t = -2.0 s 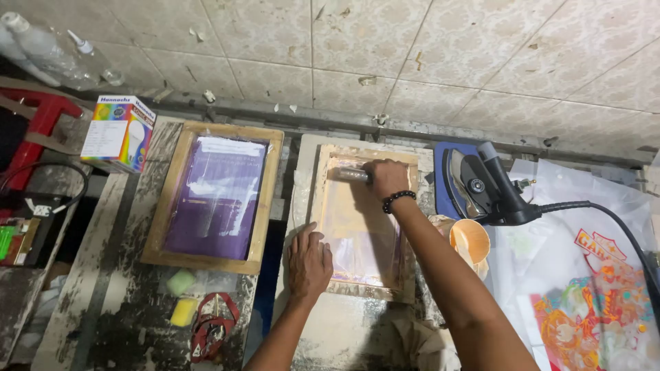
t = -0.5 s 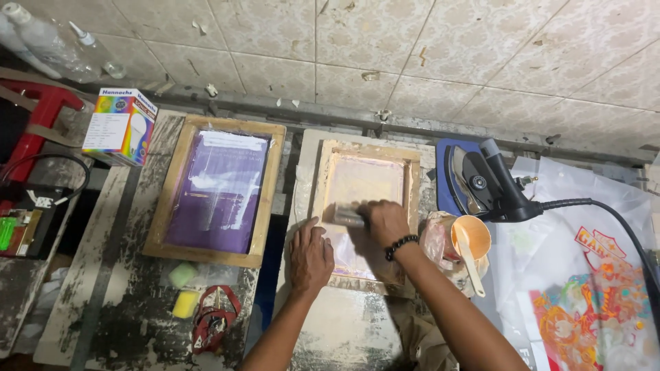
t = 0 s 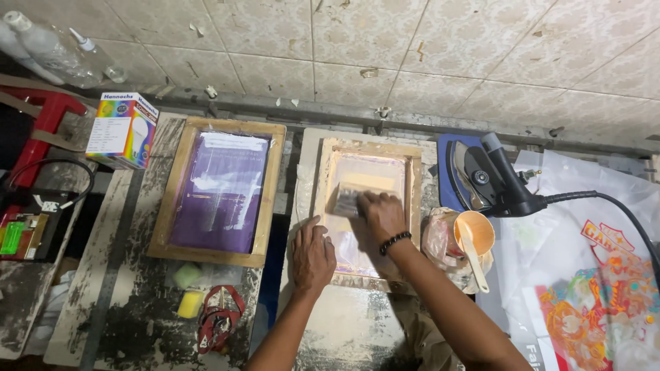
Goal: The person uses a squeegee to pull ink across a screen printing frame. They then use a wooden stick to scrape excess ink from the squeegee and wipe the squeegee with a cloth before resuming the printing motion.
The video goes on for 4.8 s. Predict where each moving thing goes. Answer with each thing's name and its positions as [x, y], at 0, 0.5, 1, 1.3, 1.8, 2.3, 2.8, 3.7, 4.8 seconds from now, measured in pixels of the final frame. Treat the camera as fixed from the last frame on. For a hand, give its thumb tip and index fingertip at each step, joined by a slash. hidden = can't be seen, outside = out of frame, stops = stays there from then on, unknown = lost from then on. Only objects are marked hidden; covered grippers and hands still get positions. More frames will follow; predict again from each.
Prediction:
squeegee with dark handle: [360, 202] [357, 168] [354, 237] [362, 183] [366, 177] [361, 236] [363, 227] [368, 209] [355, 235]
right hand: [366, 210]/[358, 203] [369, 170]/[366, 172] [362, 238]/[360, 238] [366, 191]/[360, 187] [378, 182]/[374, 180] [376, 242]/[376, 239] [374, 228]/[369, 227] [381, 214]/[377, 212] [368, 237]/[361, 235]

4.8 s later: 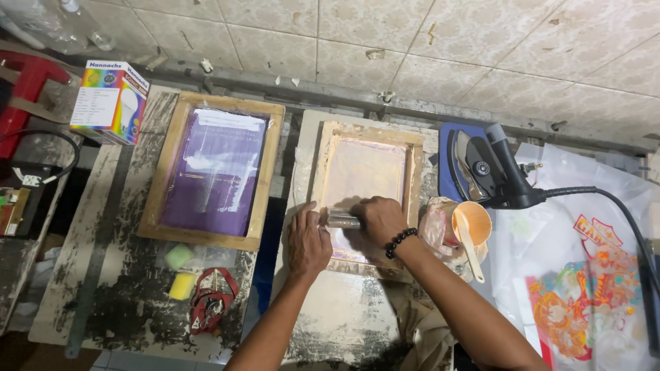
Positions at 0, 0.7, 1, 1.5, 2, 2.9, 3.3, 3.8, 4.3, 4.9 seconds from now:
squeegee with dark handle: [351, 221] [365, 174] [366, 176] [367, 183] [365, 176] [358, 183] [369, 153] [359, 218] [359, 211] [355, 219]
right hand: [364, 223]/[357, 221] [375, 185]/[373, 177] [381, 175]/[380, 176] [378, 192]/[373, 188] [375, 189]/[372, 180] [366, 191]/[359, 185] [382, 157]/[382, 156] [377, 224]/[372, 218] [370, 217]/[367, 214] [362, 223]/[358, 222]

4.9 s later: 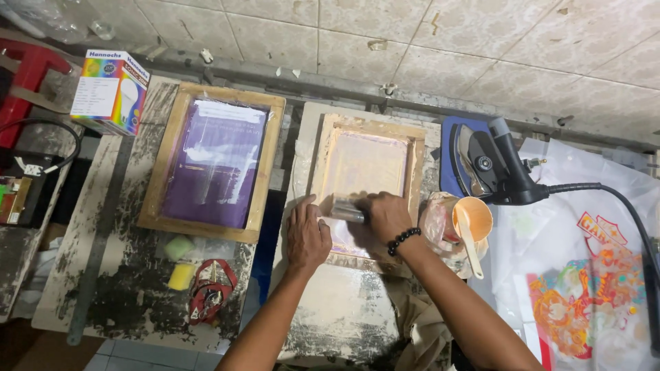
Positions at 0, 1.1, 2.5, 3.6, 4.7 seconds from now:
squeegee with dark handle: [355, 213] [362, 179] [350, 196] [366, 160] [364, 149]
right hand: [362, 217]/[358, 216] [375, 184]/[372, 179] [360, 199]/[360, 199] [377, 163]/[376, 162] [374, 158]/[375, 152]

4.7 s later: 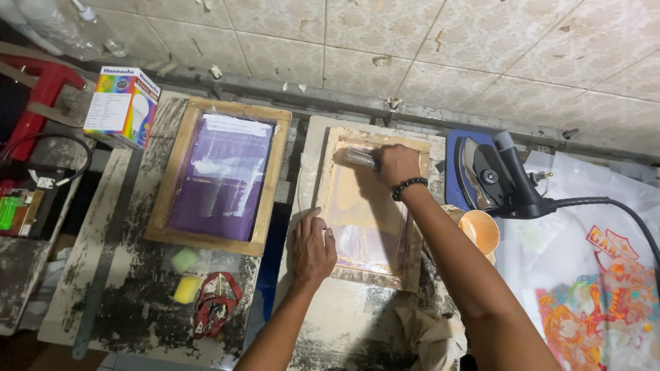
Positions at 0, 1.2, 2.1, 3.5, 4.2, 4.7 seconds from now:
squeegee with dark handle: [368, 160] [371, 182] [366, 174] [360, 196] [365, 211] [364, 193]
right hand: [378, 169]/[379, 163] [382, 192]/[377, 185] [371, 185]/[367, 177] [367, 203]/[364, 202] [380, 218]/[376, 216] [369, 204]/[365, 201]

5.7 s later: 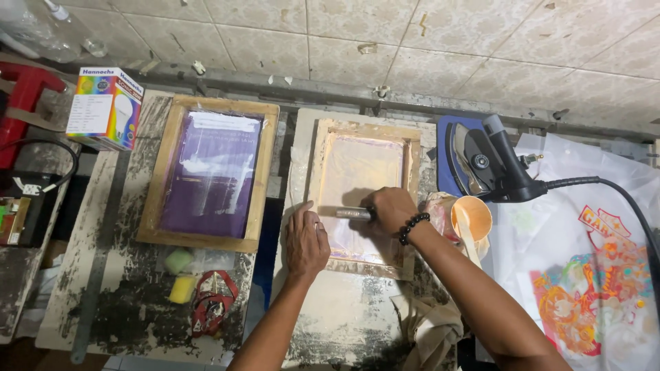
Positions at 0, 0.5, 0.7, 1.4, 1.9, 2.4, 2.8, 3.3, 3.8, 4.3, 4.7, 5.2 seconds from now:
squeegee with dark handle: [358, 214] [360, 186] [365, 151] [359, 169] [361, 158] [349, 216] [361, 170] [362, 155] [357, 220] [363, 220] [360, 207] [363, 154]
right hand: [374, 225]/[368, 216] [374, 195]/[374, 193] [375, 153]/[376, 155] [370, 181]/[366, 179] [375, 162]/[376, 165] [360, 221]/[358, 218] [369, 177]/[370, 178] [375, 155]/[375, 157] [371, 229]/[368, 221] [365, 230]/[363, 215] [365, 215]/[361, 198] [367, 163]/[366, 142]

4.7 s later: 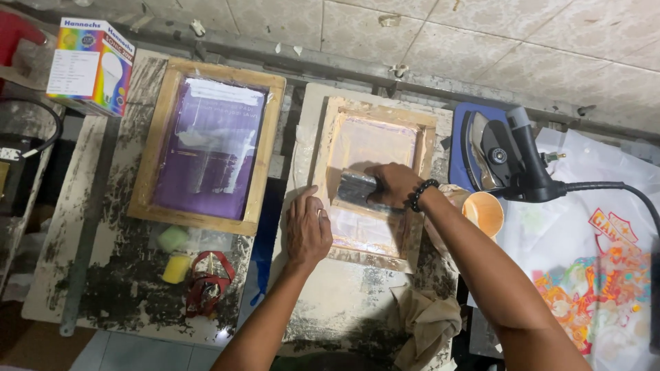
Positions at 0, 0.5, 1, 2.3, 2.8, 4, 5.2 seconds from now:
squeegee with dark handle: [364, 193] [372, 137] [397, 108] [415, 236] [440, 200] [470, 156] [392, 217]
wooden screen frame with peach ink: [372, 182] [372, 182] [372, 182] [372, 182] [358, 180] [373, 171] [361, 191]
left hand: [322, 213]/[322, 210] [323, 213]/[323, 211] [325, 210]/[322, 207] [316, 250]/[317, 233] [311, 245]/[313, 229] [331, 235]/[332, 211] [320, 264]/[319, 250]
right hand: [369, 202]/[365, 183] [375, 147]/[375, 124] [400, 125]/[409, 103] [423, 241]/[425, 254] [453, 214]/[454, 218] [493, 156]/[489, 153] [398, 198]/[412, 202]

